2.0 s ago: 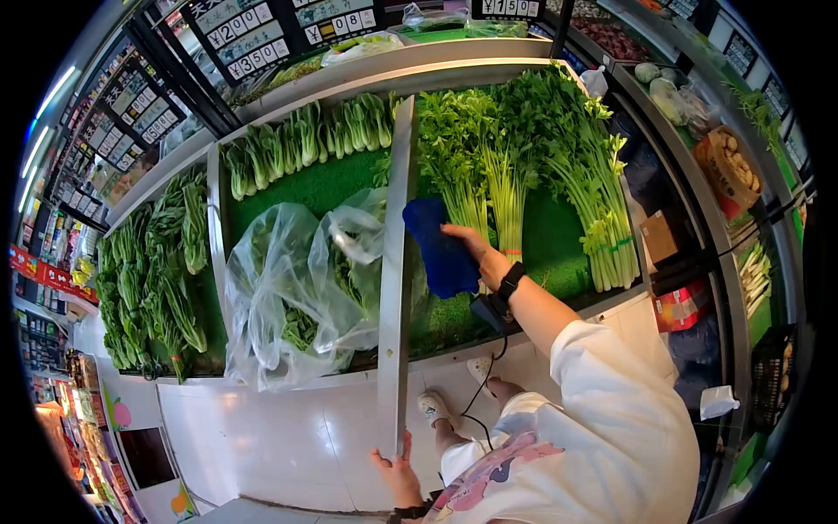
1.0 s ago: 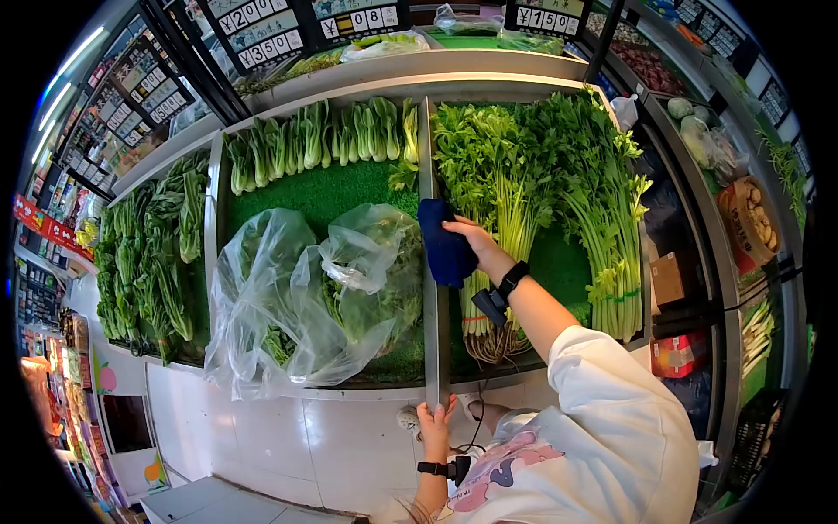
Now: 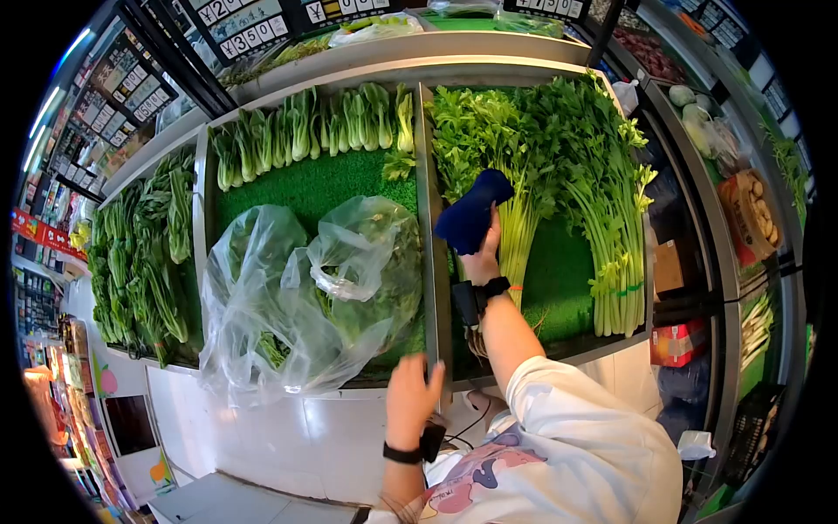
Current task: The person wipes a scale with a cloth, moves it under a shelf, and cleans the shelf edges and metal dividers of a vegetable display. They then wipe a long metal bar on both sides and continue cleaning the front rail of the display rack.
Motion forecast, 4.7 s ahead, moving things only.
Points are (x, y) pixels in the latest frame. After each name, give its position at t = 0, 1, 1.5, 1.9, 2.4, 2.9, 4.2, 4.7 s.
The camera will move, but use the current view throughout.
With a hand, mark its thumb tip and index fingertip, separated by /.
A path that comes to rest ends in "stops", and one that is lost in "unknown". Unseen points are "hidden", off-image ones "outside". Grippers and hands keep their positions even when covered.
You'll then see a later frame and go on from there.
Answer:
dark blue cloth: (473, 214) (526, 220) (521, 224) (534, 250) (599, 277) (595, 294) (602, 298) (636, 322)
long metal divider bar: (431, 236) (431, 216) (433, 213) (437, 217) (432, 236) (433, 242) (438, 253) (438, 253)
left hand: (437, 365)/(423, 358) (433, 255)/(412, 241) (446, 258)/(417, 237) (432, 293)/(424, 291) (448, 421)/(426, 394) (444, 411)/(432, 397) (395, 406)/(394, 401) (388, 411)/(382, 403)
right hand: (491, 201)/(472, 197) (528, 205)/(524, 204) (525, 212)/(497, 190) (547, 233)/(505, 218) (617, 267)/(593, 241) (613, 277)/(571, 259) (621, 282)/(603, 264) (641, 318)/(645, 301)

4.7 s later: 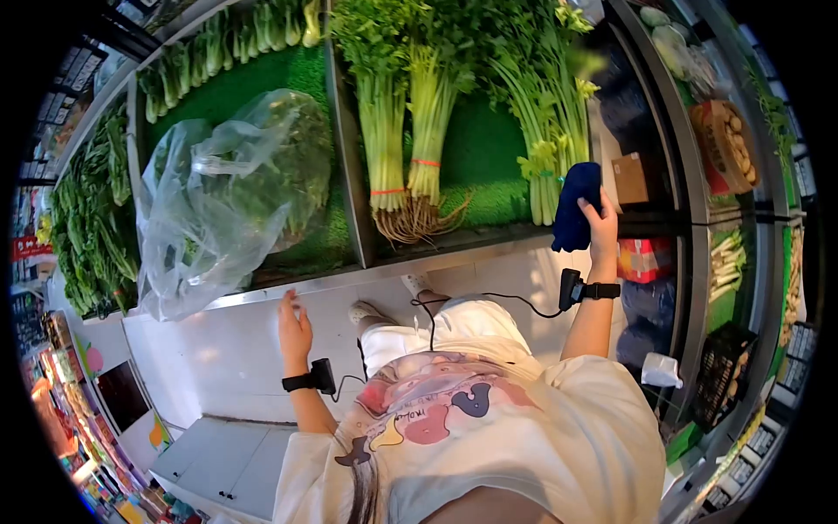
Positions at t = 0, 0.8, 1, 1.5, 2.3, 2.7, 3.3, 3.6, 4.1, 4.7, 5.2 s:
dark blue cloth: (575, 207) (426, 262) (397, 279) (427, 301) (443, 309) (494, 351) (582, 280) (545, 244) (542, 249) (542, 248) (484, 250)
left hand: (303, 305)/(298, 297) (261, 357)/(259, 364) (221, 371)/(227, 375) (149, 433)/(145, 423) (130, 431)/(132, 422) (157, 387)/(166, 383) (459, 382)/(445, 383) (457, 464)/(451, 446) (451, 443)/(447, 432) (446, 442)/(447, 430) (399, 463)/(395, 456)
right hand: (580, 202)/(585, 185) (433, 280)/(442, 255) (400, 288)/(414, 266) (426, 302)/(451, 285) (446, 308)/(471, 294) (496, 352)/(517, 342) (577, 295)/(593, 282) (548, 259)/(559, 239) (544, 258)/(556, 234) (543, 254)/(554, 230) (491, 264)/(496, 238)

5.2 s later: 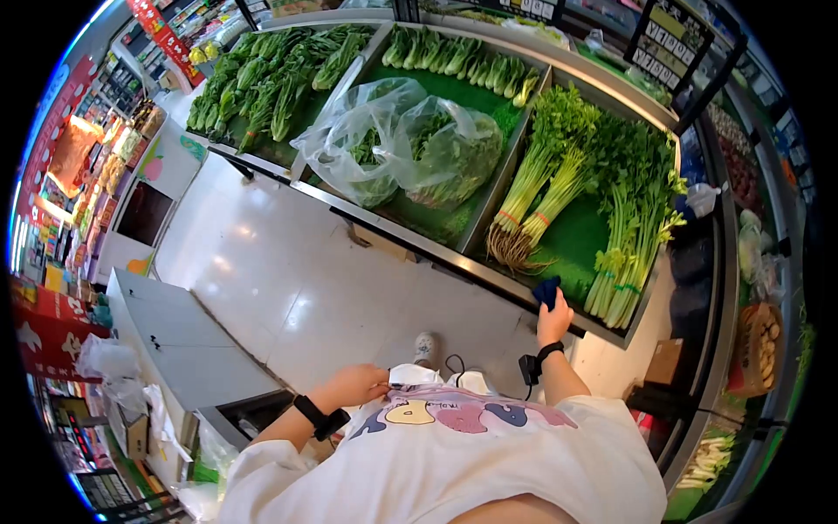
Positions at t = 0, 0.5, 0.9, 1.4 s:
dark blue cloth: (546, 292) (535, 300) (605, 365) (634, 337)
left hand: (384, 390)/(383, 384) (382, 322)/(375, 323) (475, 294)/(468, 292) (577, 311)/(574, 308)
right hand: (545, 305)/(558, 289) (535, 306)/(553, 297) (607, 363)/(616, 369) (629, 346)/(643, 338)

